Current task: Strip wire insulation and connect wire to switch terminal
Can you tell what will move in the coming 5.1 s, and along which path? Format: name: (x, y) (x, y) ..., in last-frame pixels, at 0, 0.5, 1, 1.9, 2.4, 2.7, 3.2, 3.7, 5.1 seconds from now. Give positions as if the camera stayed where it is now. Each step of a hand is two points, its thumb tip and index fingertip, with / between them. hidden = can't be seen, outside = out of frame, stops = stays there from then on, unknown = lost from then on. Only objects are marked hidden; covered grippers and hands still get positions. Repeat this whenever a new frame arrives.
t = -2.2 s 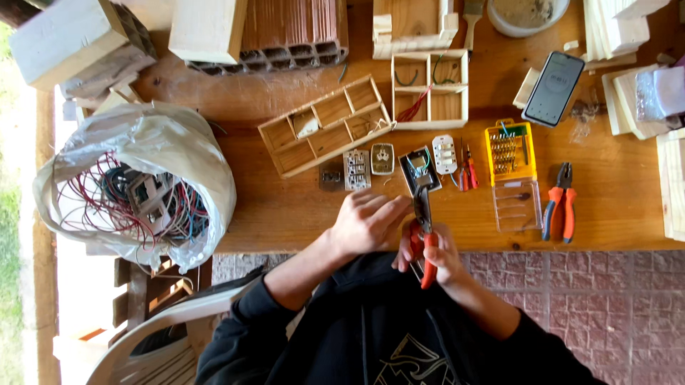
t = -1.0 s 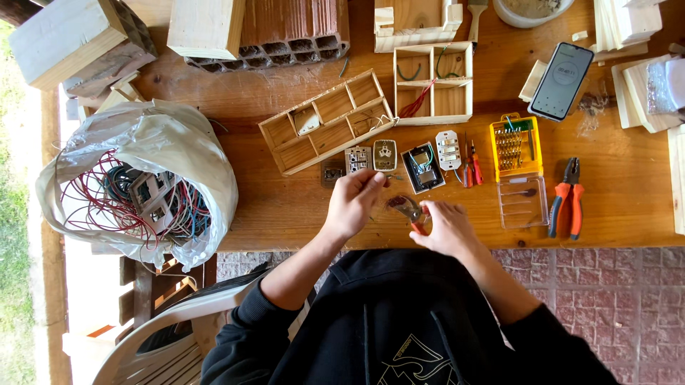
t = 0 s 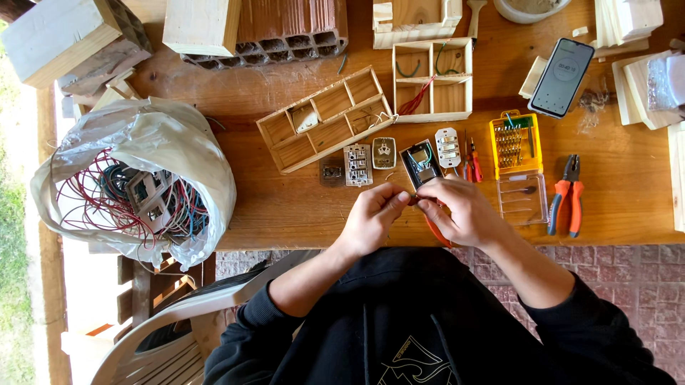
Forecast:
orange-handled cutting shears: (433, 225) (433, 225) (433, 225) (438, 211) (443, 228) (435, 223) (436, 221) (436, 221) (428, 227)
short green wire: (413, 199) (416, 201) (417, 204) (415, 193) (373, 164) (382, 175) (381, 187) (376, 191) (414, 205)
left hand: (406, 194)/(412, 203) (409, 203)/(416, 203) (406, 213)/(415, 206) (409, 194)/(407, 192) (401, 189)/(410, 186) (406, 191)/(412, 188) (404, 203)/(415, 196) (409, 200)/(421, 196) (411, 203)/(408, 203)
right hand: (421, 204)/(413, 199) (426, 206)/(428, 205) (431, 208)/(432, 208) (441, 238)/(457, 204) (447, 254)/(431, 230) (444, 264)/(415, 219) (440, 263)/(415, 222) (437, 261)/(416, 225) (417, 209)/(411, 194)

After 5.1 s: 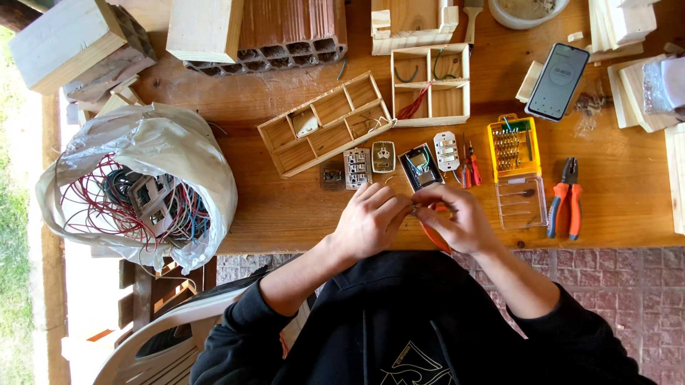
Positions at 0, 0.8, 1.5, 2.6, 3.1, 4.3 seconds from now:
short green wire: (413, 207) (417, 208) (414, 211) (406, 196) (402, 193) (399, 168)
left hand: (410, 206)/(407, 206) (410, 212)/(414, 206) (406, 209)/(409, 207) (400, 199)/(400, 195) (393, 191)/(395, 189) (392, 171)/(396, 167)
right hand: (416, 211)/(410, 197) (418, 215)/(422, 197) (420, 215)/(439, 209) (408, 198)/(399, 197) (408, 196)/(404, 185) (406, 188)/(397, 169)

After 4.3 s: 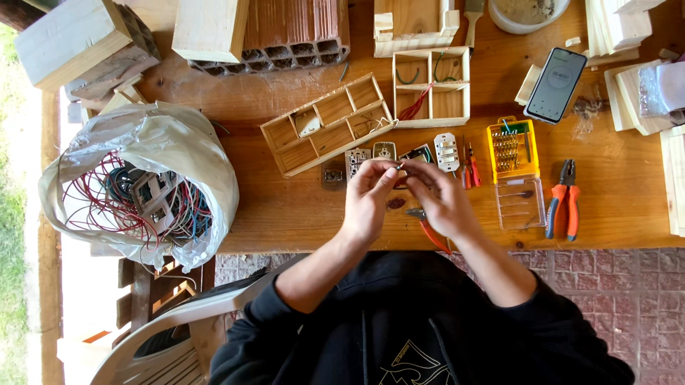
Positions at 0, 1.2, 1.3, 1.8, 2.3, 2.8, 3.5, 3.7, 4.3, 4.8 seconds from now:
short green wire: (401, 166) (415, 219) (417, 214) (414, 199) (411, 203) (410, 204) (410, 202) (408, 206) (403, 210) (409, 209)
left hand: (394, 168)/(398, 165) (414, 221)/(420, 217) (412, 212)/(417, 207) (407, 199)/(407, 198) (406, 203)/(404, 204) (394, 186)/(399, 209) (407, 203)/(400, 203) (401, 202)/(394, 203) (402, 189)/(403, 215) (408, 208)/(395, 205)
right hand: (408, 185)/(400, 166) (411, 230)/(418, 238) (406, 225)/(415, 217) (416, 203)/(415, 217) (411, 209)/(410, 208) (419, 206)/(414, 201) (412, 210)/(410, 214) (416, 203)/(410, 225) (405, 211)/(412, 232) (415, 208)/(416, 231)

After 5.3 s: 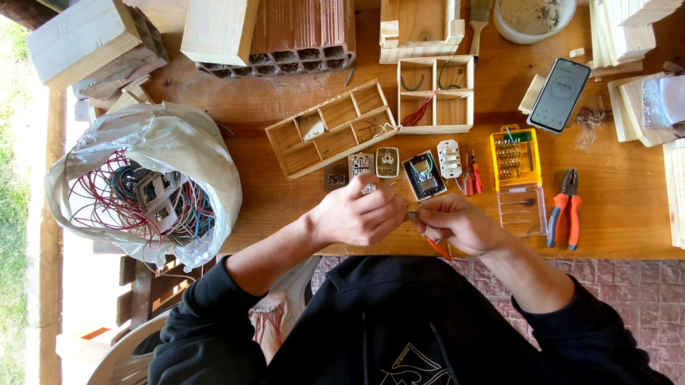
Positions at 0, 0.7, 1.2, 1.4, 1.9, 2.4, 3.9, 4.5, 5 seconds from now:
short green wire: (413, 215) (418, 211) (419, 210) (418, 210) (414, 211) (422, 200) (414, 208) (412, 213) (412, 217)
left hand: (405, 209)/(398, 209) (417, 202)/(416, 220) (414, 205)/(402, 207) (410, 205)/(400, 208) (408, 209)/(396, 211) (397, 186)/(400, 190) (412, 200)/(411, 218) (400, 210)/(404, 208) (411, 205)/(413, 224)
right hand: (422, 211)/(422, 235) (422, 211)/(430, 235) (425, 207)/(426, 234) (425, 207)/(423, 232) (419, 210)/(421, 234) (429, 198)/(428, 222) (418, 207)/(419, 227) (421, 210)/(424, 235) (413, 211)/(418, 235)

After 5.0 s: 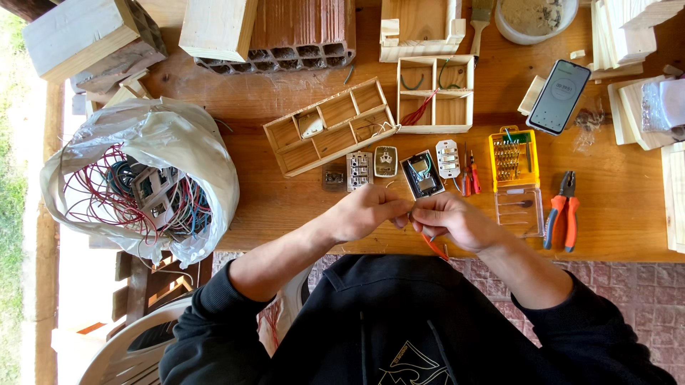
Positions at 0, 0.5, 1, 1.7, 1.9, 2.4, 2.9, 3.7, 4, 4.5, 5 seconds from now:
short green wire: (410, 215) (411, 219) (422, 199) (406, 205) (408, 204) (409, 210) (412, 211) (414, 205) (414, 214) (439, 193) (426, 159)
left hand: (409, 203)/(411, 222) (405, 224)/(400, 219) (401, 204)/(402, 204) (399, 204)/(397, 208) (403, 206)/(395, 206) (396, 212)/(394, 209) (406, 205)/(404, 232) (407, 200)/(396, 215) (412, 214)/(403, 216) (381, 197)/(371, 220) (393, 173)/(401, 176)
right hand: (411, 209)/(416, 234) (420, 220)/(422, 244) (434, 204)/(412, 202) (413, 205)/(408, 202) (411, 209)/(410, 206) (417, 209)/(406, 224) (417, 211)/(411, 227) (420, 209)/(423, 232) (419, 214)/(417, 235) (446, 174)/(428, 176) (423, 163)/(411, 164)

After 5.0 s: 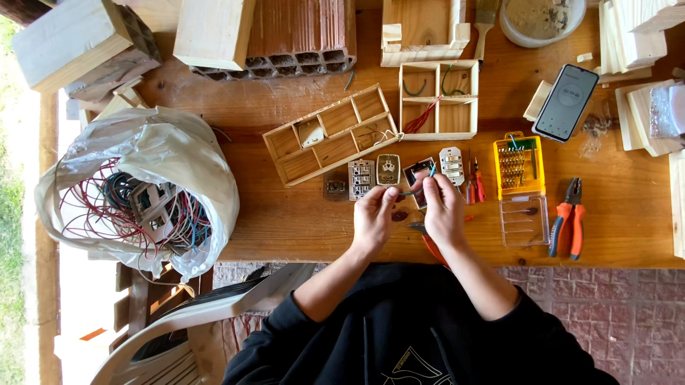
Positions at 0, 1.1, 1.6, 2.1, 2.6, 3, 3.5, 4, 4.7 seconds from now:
short green wire: (431, 171) (439, 99) (448, 67) stops
white switch module: (452, 166) (452, 166) (452, 166) (452, 166) (452, 166) (461, 180) (453, 169) stops
beige rounded socket piece: (389, 169) (389, 169) (389, 169) (389, 169) (389, 169) (389, 169) (403, 182) stops
left hand: (399, 189)/(406, 191) (368, 181)/(372, 182) (348, 202)/(349, 203) (397, 200)/(394, 194) (388, 171)/(385, 171) (382, 156)/(370, 159) (395, 179)/(391, 174) (377, 172)/(370, 158) (377, 161)/(377, 158)
right hand: (429, 177)/(416, 178) (437, 104)/(437, 104) (454, 155)/(453, 157) (469, 195)/(472, 197) (457, 206)/(461, 208) (485, 201)/(489, 205) (467, 197)/(472, 197) (471, 192)/(476, 194) (460, 180)/(466, 184)

